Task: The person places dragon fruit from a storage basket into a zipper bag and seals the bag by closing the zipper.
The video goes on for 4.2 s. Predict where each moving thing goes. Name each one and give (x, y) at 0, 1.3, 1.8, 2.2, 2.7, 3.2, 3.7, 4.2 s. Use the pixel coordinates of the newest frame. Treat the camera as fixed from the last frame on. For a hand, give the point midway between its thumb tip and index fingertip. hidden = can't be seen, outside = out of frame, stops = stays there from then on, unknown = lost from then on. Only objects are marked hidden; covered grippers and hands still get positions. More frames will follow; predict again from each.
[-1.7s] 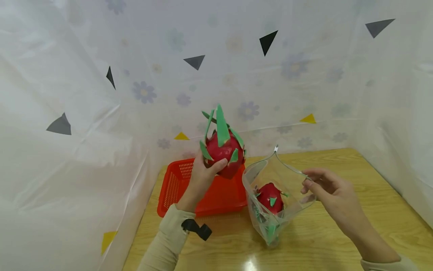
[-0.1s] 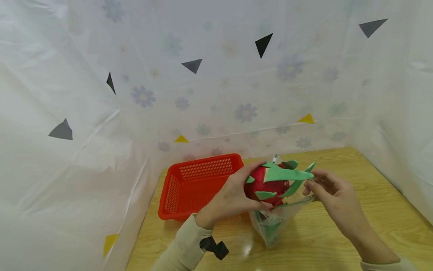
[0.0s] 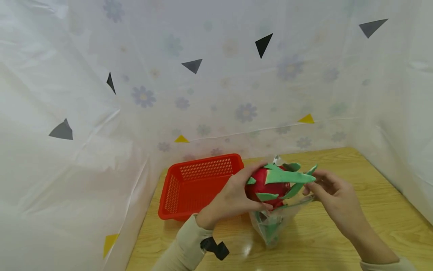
red dragon fruit with green leaves: (269, 187) (265, 194) (267, 208) (273, 220) (277, 221) (272, 205) (275, 204) (274, 209)
clear zipper bag with green print: (276, 216) (276, 210) (276, 188) (281, 189) (284, 189) (280, 198) (276, 209) (275, 210)
left hand: (272, 185) (267, 191) (269, 207) (274, 218) (277, 219) (271, 203) (263, 194) (256, 187)
right hand: (308, 180) (308, 178) (298, 178) (296, 176) (299, 175) (297, 178) (299, 179) (301, 177)

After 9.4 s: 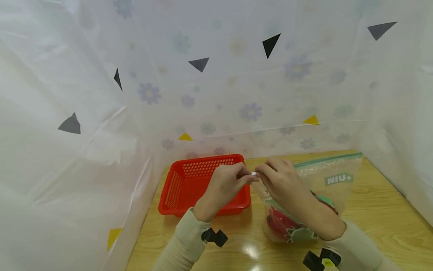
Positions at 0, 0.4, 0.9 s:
red dragon fruit with green leaves: (321, 209) (323, 209) (312, 222)
right hand: (258, 176) (257, 178) (269, 175)

